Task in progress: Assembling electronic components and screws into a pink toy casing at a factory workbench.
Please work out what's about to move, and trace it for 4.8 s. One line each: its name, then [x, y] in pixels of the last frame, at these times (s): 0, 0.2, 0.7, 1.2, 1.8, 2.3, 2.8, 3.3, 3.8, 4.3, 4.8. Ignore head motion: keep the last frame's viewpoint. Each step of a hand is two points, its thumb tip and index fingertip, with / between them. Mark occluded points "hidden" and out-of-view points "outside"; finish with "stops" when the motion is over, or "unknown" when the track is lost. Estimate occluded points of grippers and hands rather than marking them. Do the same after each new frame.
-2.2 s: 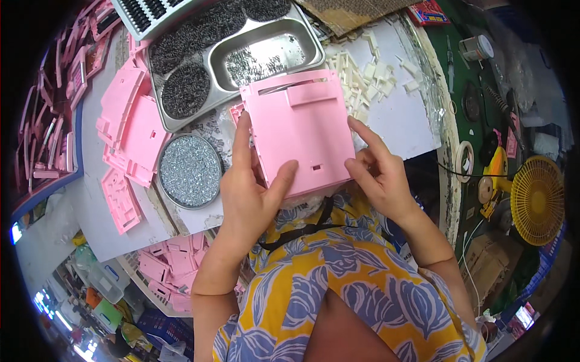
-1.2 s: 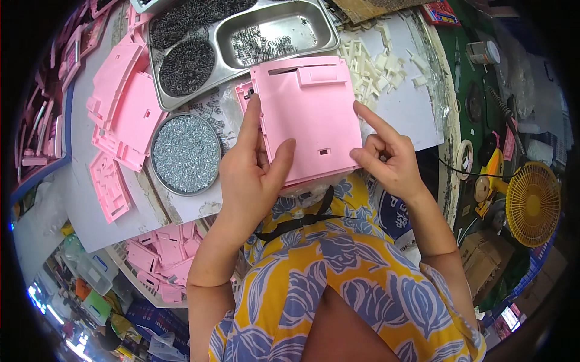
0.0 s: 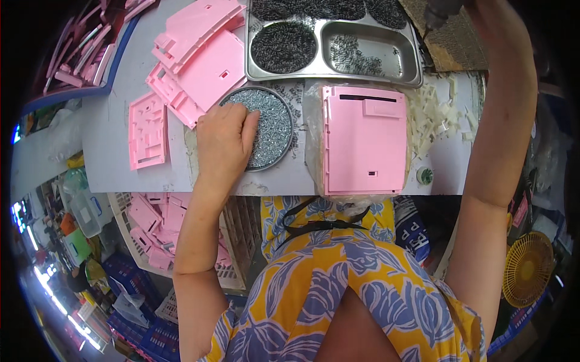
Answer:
electric screwdriver: [441, 11] [430, 28] [531, 225] [512, 236] [496, 231] [517, 228] [505, 168] [540, 204] [536, 216] [529, 219] [530, 132]
left hand: [255, 116]/[247, 118] [267, 125]/[259, 124] [370, 188]/[376, 177] [375, 182]/[368, 176] [383, 189]/[382, 185] [373, 164]/[375, 152] [257, 117]/[250, 121] [372, 155]/[347, 152] [391, 191]/[368, 181] [389, 194]/[368, 178] [263, 128]/[252, 121]

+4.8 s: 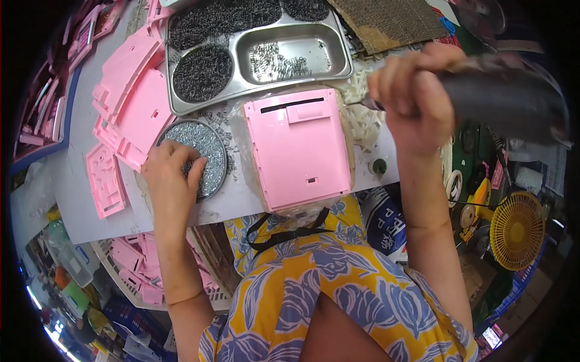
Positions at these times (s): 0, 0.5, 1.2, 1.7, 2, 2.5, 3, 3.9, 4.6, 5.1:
pink casing cover plate: [298, 149] [298, 149] [298, 149] [298, 149] [298, 149] [298, 149] [298, 149] [298, 149] [298, 149] [310, 135]
electric screwdriver: [485, 100] [441, 69] [455, 118] [451, 113] [383, 24] [358, 49] [363, 85] [369, 108] [324, 269] [308, 281]
left hand: [201, 159]/[188, 155] [193, 148]/[184, 154] [282, 163]/[274, 157] [276, 160]/[267, 156] [248, 158]/[232, 171] [239, 146]/[232, 143] [258, 151]/[251, 143] [235, 167]/[227, 165] [217, 188]/[206, 161] [288, 134]/[285, 105]
right hand: [426, 85]/[427, 61] [349, 58]/[356, 46] [338, 175]/[332, 84] [301, 171]/[291, 82] [251, 59]/[239, 37] [215, 92]/[233, 70] [193, 144]/[218, 91] [205, 187]/[220, 131] [266, 263]/[271, 236] [257, 262]/[265, 248]

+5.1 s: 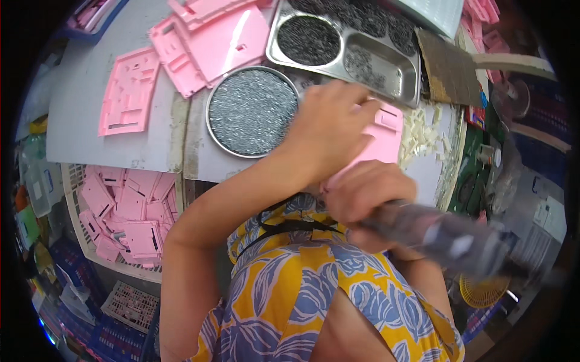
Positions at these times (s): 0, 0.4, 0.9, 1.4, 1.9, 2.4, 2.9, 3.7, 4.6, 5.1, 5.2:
pink casing cover plate: [376, 140] [276, 140] hidden hidden hidden hidden hidden hidden hidden hidden hidden
electric screwdriver: [435, 237] [482, 233] [517, 172] [424, 74] stops
pink casing with circuit board: hidden hidden hidden hidden [328, 44] [380, 153] [379, 145] [367, 147] stops
left hand: [358, 131]/[370, 108] [222, 130]/[212, 111] [78, 159]/[69, 157] outside [188, 47]/[185, 18] [317, 198]/[333, 152] [365, 180]/[373, 172] [365, 167]/[366, 159] [299, 199]/[296, 195] [317, 196]/[327, 185] [314, 197]/[323, 188]
right hand: [342, 232]/[363, 217] [529, 288]/[534, 274] [502, 200]/[503, 138] [482, 154]/[511, 124] [386, 145]/[361, 105] [385, 146]/[391, 156] [382, 199]/[397, 168] [382, 206]/[386, 208] [329, 205]/[334, 187] [357, 189]/[364, 183] [422, 128]/[424, 122]

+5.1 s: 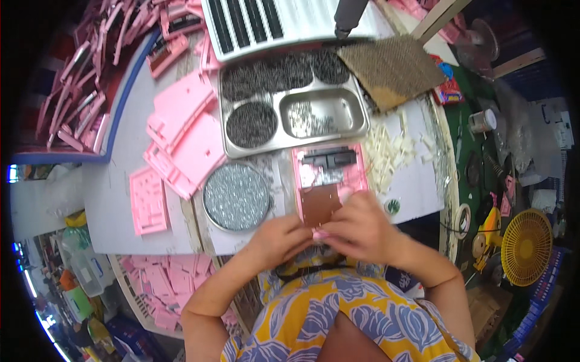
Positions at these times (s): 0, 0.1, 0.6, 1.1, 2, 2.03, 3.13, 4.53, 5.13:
small round black speaker: hidden hidden [287, 42] [280, 27] [350, 215] stops
white plastic latch: hidden hidden hidden hidden hidden hidden [424, 154] [413, 202] [361, 195]
left hand: [310, 243]/[313, 232] [309, 244]/[312, 236] [311, 248]/[314, 239] [311, 242]/[312, 234] [306, 242]/[307, 233] [306, 242]/[308, 233] [335, 96]/[332, 90] [347, 203]/[340, 199] [336, 226]/[345, 216]
right hand: [335, 229]/[338, 222] [372, 150]/[372, 143] [295, 46]/[299, 42] [288, 26]/[289, 25] [355, 221]/[358, 216] [355, 221]/[357, 216] [422, 156]/[421, 149] [423, 209]/[405, 192] [374, 201]/[370, 189]

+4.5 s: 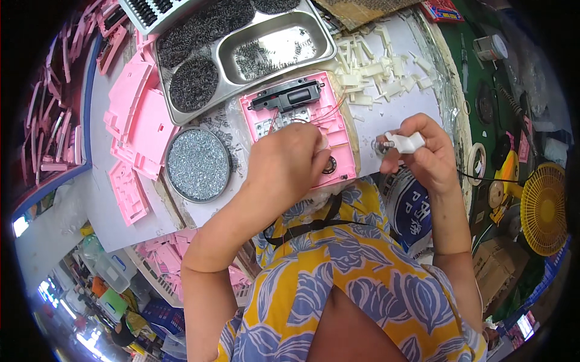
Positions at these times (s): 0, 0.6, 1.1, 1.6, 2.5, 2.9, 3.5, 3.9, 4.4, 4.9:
white plastic latch: [406, 142] [335, 138] [330, 140] [332, 142] hidden hidden [329, 140] stops
grey plastic button: hidden hidden hidden hidden [373, 111] [407, 102] [421, 123] [387, 144] [367, 172] [352, 175]
left hand: [323, 149]/[313, 145] [315, 178]/[321, 165] [315, 175]/[321, 164] [314, 175]/[318, 164] [375, 123]/[372, 113] [396, 92]/[390, 65] outside [331, 144]/[334, 133] [342, 191]/[337, 164] [338, 188]/[330, 164]
right hand: [421, 151]/[395, 128] [357, 142]/[347, 128] [346, 144]/[336, 128] [347, 148]/[338, 137] [385, 136]/[385, 95] [418, 109]/[414, 105] [421, 141]/[417, 111] [393, 152]/[384, 132] [371, 189]/[360, 150] [354, 187]/[347, 155]

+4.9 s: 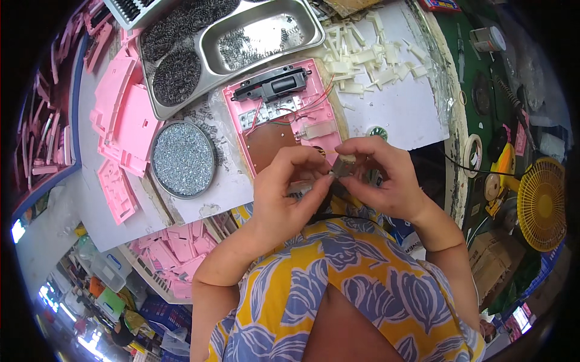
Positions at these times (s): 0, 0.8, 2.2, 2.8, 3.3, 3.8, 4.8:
grey plastic button: [343, 167] [370, 162] [313, 102] [310, 103] [310, 103] [310, 103] hidden
soldering iron: [512, 101] [512, 101] [512, 101] [512, 101] [512, 101] [512, 101] [498, 102]
left hand: [327, 181]/[319, 155] [323, 154]/[323, 129] [274, 114]/[262, 109] [245, 132]/[229, 122] [300, 125]/[303, 119] [284, 129]/[285, 126] [303, 139]/[307, 126]
right hand: [345, 179]/[337, 145] [370, 165]/[366, 152] [326, 104]/[325, 91] [313, 116]/[319, 109] [316, 126]/[322, 116] [494, 119]/[491, 116] [518, 139]/[509, 102]

